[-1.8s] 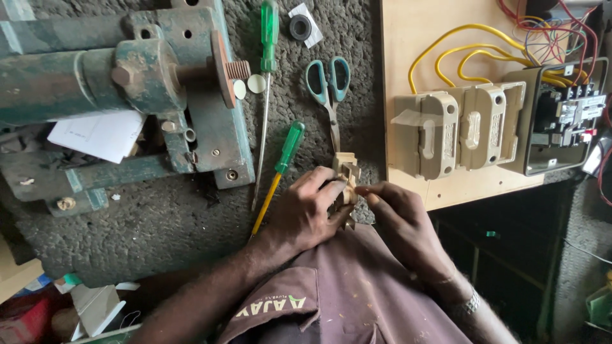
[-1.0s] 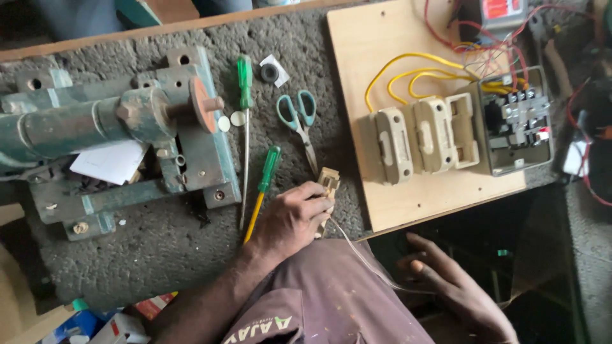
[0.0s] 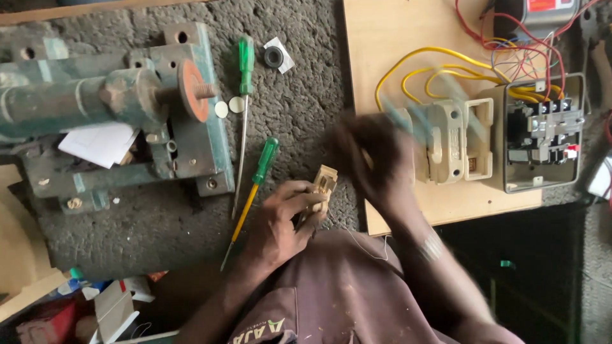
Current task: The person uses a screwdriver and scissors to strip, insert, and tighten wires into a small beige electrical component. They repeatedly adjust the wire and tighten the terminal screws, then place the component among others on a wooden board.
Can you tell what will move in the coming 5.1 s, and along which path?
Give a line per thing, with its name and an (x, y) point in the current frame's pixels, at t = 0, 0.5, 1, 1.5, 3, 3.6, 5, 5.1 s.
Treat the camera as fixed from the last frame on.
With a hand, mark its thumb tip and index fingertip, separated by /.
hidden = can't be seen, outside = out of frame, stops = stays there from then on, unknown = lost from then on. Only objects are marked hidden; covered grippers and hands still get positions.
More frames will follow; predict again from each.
teal-handled scissors: (421, 124) (391, 239) (388, 232) (392, 225) (369, 230) (388, 218) (404, 200) (410, 202)
thin bare wire: (371, 253) (349, 235) (350, 235) (352, 232) hidden (351, 237) (359, 248) (360, 249)
left hand: (322, 214)/(320, 196) (321, 190)/(318, 181) (326, 194)/(329, 170) (327, 190)/(329, 170) (323, 190)/(325, 172) (323, 191)/(326, 170) stops
right hand: (346, 139)/(349, 129) (350, 219)/(359, 211) (348, 217)/(358, 207) (351, 213)/(357, 198) (348, 219)/(341, 205) (349, 206)/(352, 198) (361, 202)/(361, 194) (365, 201)/(367, 193)

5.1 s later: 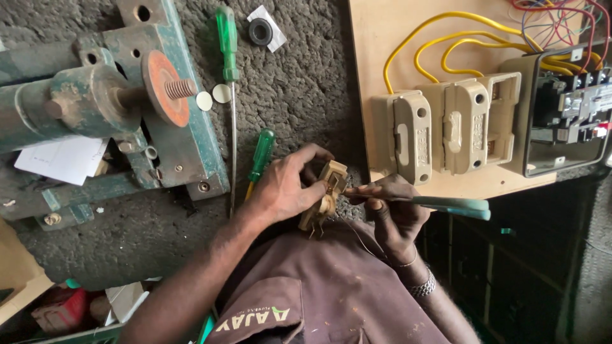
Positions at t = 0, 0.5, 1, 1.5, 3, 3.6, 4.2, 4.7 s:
teal-handled scissors: (421, 202) (422, 229) (401, 242) (376, 180) (384, 241) (377, 238) stops
thin bare wire: (365, 247) (361, 243) (375, 265) (363, 252) (356, 266) (352, 266) stops
left hand: (325, 184)/(327, 156) (322, 219)/(322, 177) (328, 208)/(319, 192) (311, 200)/(318, 185) (325, 203)/(323, 193) stops
right hand: (371, 201)/(373, 191) (375, 202)/(383, 199) (353, 216)/(368, 216) (339, 180)/(348, 172) (345, 216)/(361, 218) (343, 214)/(357, 215) stops

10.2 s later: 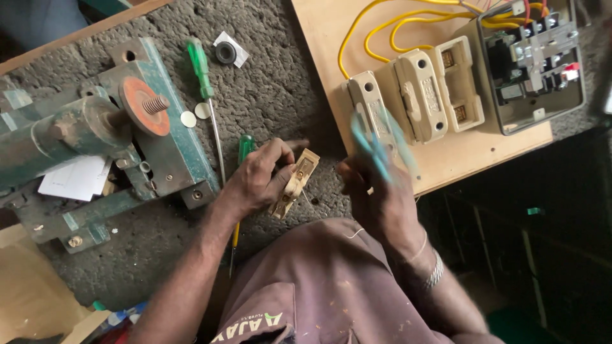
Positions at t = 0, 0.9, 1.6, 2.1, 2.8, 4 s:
beige ceramic fuse carrier: (295, 183) (285, 189) (282, 184) (283, 188) (285, 196) (294, 194)
teal-handled scissors: (378, 153) (312, 105) stops
thin bare wire: (356, 233) (312, 191) (264, 174) (159, 167) (119, 158) (255, 144)
left hand: (293, 163)/(287, 157) (278, 178)/(275, 165) (262, 177)/(270, 168) (276, 174)/(270, 171) (294, 184)/(271, 167) (292, 181)/(278, 181)
right hand: (343, 174)/(349, 162) (278, 210)/(289, 144) (279, 209)/(276, 147) (311, 208)/(316, 156) (218, 116)/(199, 93) (306, 181)/(294, 165)

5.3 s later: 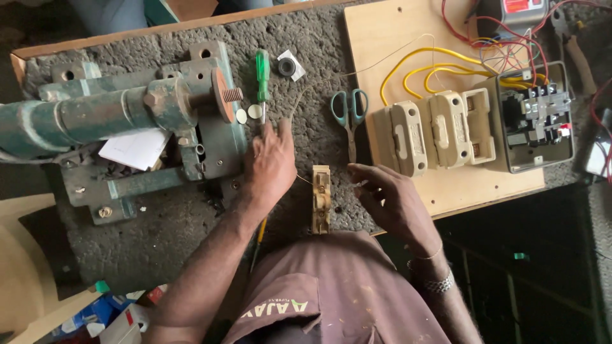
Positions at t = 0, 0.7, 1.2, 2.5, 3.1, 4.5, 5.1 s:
green screwdriver with yellow shaft: (263, 222) (444, 227) (382, 219) (362, 229) (335, 230) (366, 208) (340, 222)
left hand: (280, 153)/(282, 124) (386, 193)/(414, 166) (352, 194)/(374, 192) (341, 205)/(358, 179) (320, 212)/(323, 174) (323, 213)/(322, 189) (324, 214)/(323, 193)
right hand: (358, 190)/(351, 165) (431, 210)/(457, 181) (384, 204)/(490, 197) (377, 229)/(449, 211) (361, 229)/(432, 221) (372, 209)/(450, 207) (357, 233)/(404, 236)

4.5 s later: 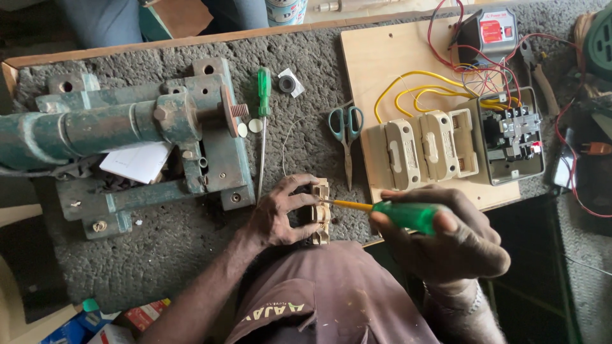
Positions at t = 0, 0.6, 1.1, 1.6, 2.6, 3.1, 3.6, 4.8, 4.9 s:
green screwdriver with yellow shaft: (378, 208) (358, 221) (352, 220) (345, 224) (355, 233) (299, 292) (157, 242) (169, 251) (169, 251)
thin bare wire: (306, 118) (306, 118) (306, 118) (306, 118) (306, 118) (306, 118) (281, 189) (343, 234) (348, 234)
left hand: (316, 227)/(315, 203) (317, 227)/(316, 206) (316, 228)/(311, 210) (316, 228)/(310, 210) (315, 226)/(310, 209) (312, 267)/(316, 229) (170, 241)/(177, 225) (333, 239)/(286, 178) (335, 234)/(302, 176)
right hand: (373, 216)/(452, 203) (361, 237)/(415, 231) (370, 246)/(398, 230) (358, 254)/(393, 228) (370, 244)/(394, 233) (320, 331)/(381, 201) (282, 194)/(271, 194) (363, 234)/(357, 234) (367, 236)/(359, 237)

